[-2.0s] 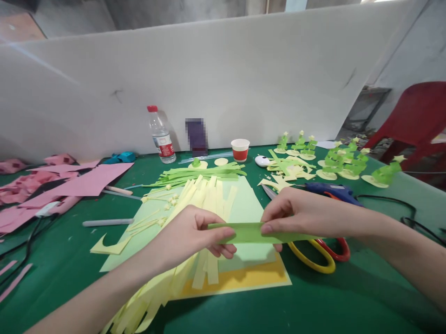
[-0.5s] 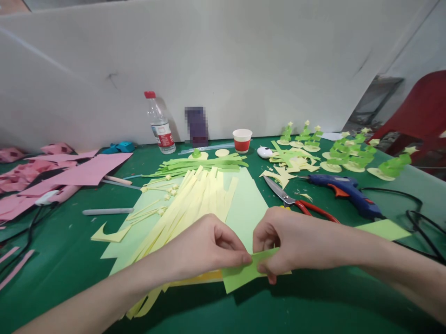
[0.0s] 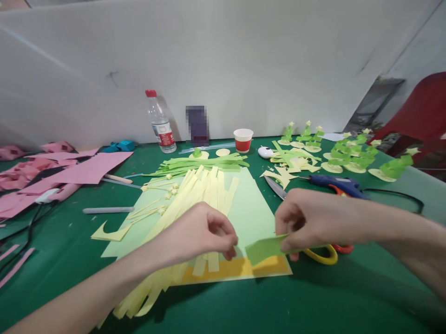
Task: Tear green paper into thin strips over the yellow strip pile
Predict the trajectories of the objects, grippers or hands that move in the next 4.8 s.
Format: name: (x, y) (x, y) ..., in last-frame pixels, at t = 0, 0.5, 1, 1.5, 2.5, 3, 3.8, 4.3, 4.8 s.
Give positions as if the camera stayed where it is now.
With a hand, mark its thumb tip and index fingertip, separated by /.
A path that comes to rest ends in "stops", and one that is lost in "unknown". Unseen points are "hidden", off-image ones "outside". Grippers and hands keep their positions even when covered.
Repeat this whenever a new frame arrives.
wide green paper strip: (272, 247) (281, 237) (263, 226) (280, 237) (274, 241) (278, 238) (284, 252) (272, 252) (275, 258)
left hand: (238, 247)/(239, 258) (253, 235)/(256, 247) (236, 216)/(237, 226) (252, 231)/(257, 254) (211, 215)/(207, 228) (211, 211)/(206, 221) (275, 240)/(269, 255) (273, 238)/(254, 253) (264, 245)/(251, 259)
right hand: (285, 250)/(301, 259) (261, 244)/(266, 254) (263, 226)/(274, 240) (252, 235)/(251, 245) unknown

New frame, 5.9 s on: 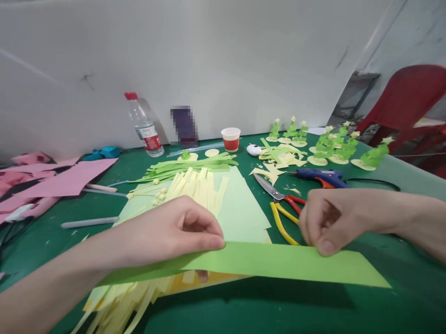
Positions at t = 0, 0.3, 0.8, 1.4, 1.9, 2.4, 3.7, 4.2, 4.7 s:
wide green paper strip: (244, 259) (238, 201) (246, 221) (243, 218) (244, 224) (244, 231) (245, 223) (247, 228) (246, 226)
left hand: (227, 251)/(208, 264) (220, 209)/(203, 236) (268, 218)/(273, 245) (271, 231)/(267, 253) (266, 244)/(267, 260) (265, 245)/(275, 281) (259, 236)/(254, 268) (261, 240)/(266, 261) (262, 235)/(265, 267)
right hand: (319, 258)/(336, 265) (302, 206)/(297, 207) (251, 218)/(247, 220) (247, 228)/(251, 238) (251, 238)/(243, 239) (254, 239)/(242, 243) (277, 197)/(283, 203) (260, 238)/(249, 220) (252, 240)/(257, 239)

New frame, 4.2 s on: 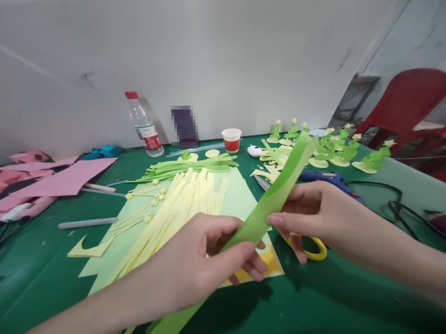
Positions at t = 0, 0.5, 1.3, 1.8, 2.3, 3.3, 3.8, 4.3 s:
wide green paper strip: (249, 232) (249, 230) (244, 221) (255, 223) (250, 224) (252, 229) (242, 213) (257, 235)
left hand: (264, 244)/(269, 266) (265, 240)/(268, 273) (265, 227)/(265, 254) (271, 228)/(271, 257) (264, 230)/(257, 259) (269, 241)/(255, 276) (258, 221)/(263, 242) (273, 266)/(273, 232)
right hand: (263, 242)/(251, 224) (254, 245)/(260, 243) (248, 229)/(267, 250) (286, 166)/(308, 189) (264, 229)/(260, 226) (282, 193)/(280, 192) (281, 170)/(282, 172) (259, 180)/(263, 193)

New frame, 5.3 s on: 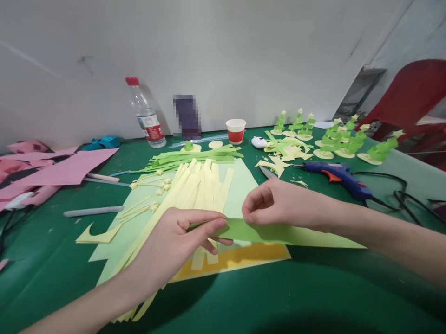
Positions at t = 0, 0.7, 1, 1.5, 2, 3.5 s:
wide green paper strip: (265, 234) (264, 242) (268, 242) (266, 249) (282, 262) (273, 225)
left hand: (230, 219)/(237, 232) (214, 230)/(216, 236) (194, 227)/(194, 224) (198, 246)/(204, 244) (236, 277)/(243, 249) (247, 241)/(235, 278)
right hand: (246, 224)/(248, 231) (272, 237)/(283, 243) (288, 236)/(301, 244) (272, 262)/(276, 278) (264, 261)/(281, 281) (251, 236)/(251, 244)

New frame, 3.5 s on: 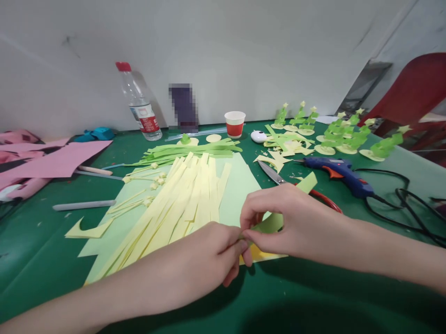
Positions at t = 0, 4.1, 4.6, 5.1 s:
wide green paper strip: (270, 224) (257, 242) (225, 244) (190, 218)
left hand: (242, 240)/(228, 279) (236, 248)/(229, 277) (172, 240)/(164, 280) (147, 211)/(123, 249)
right hand: (247, 235)/(246, 243) (243, 244)/(245, 247) (283, 229)/(300, 242) (329, 189)/(358, 206)

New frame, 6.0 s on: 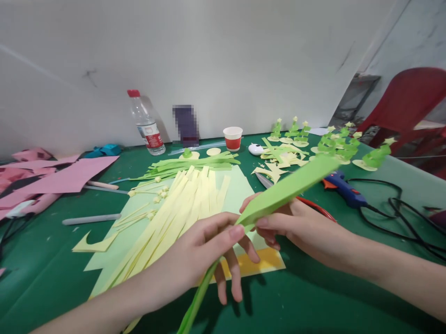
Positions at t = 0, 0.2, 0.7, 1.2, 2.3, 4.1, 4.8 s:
wide green paper strip: (247, 218) (242, 230) (227, 232) (228, 183) (250, 220) (268, 189) (234, 209)
left hand: (251, 233)/(262, 237) (238, 221)/(250, 249) (217, 246)/(187, 258) (139, 197)/(165, 193) (237, 228)/(246, 213) (254, 189)/(255, 203) (218, 214)/(220, 233)
right hand: (245, 226)/(242, 225) (251, 210)/(261, 219) (271, 182)/(283, 188) (288, 176)/(298, 186) (260, 245)/(238, 256) (351, 171)/(352, 189) unknown

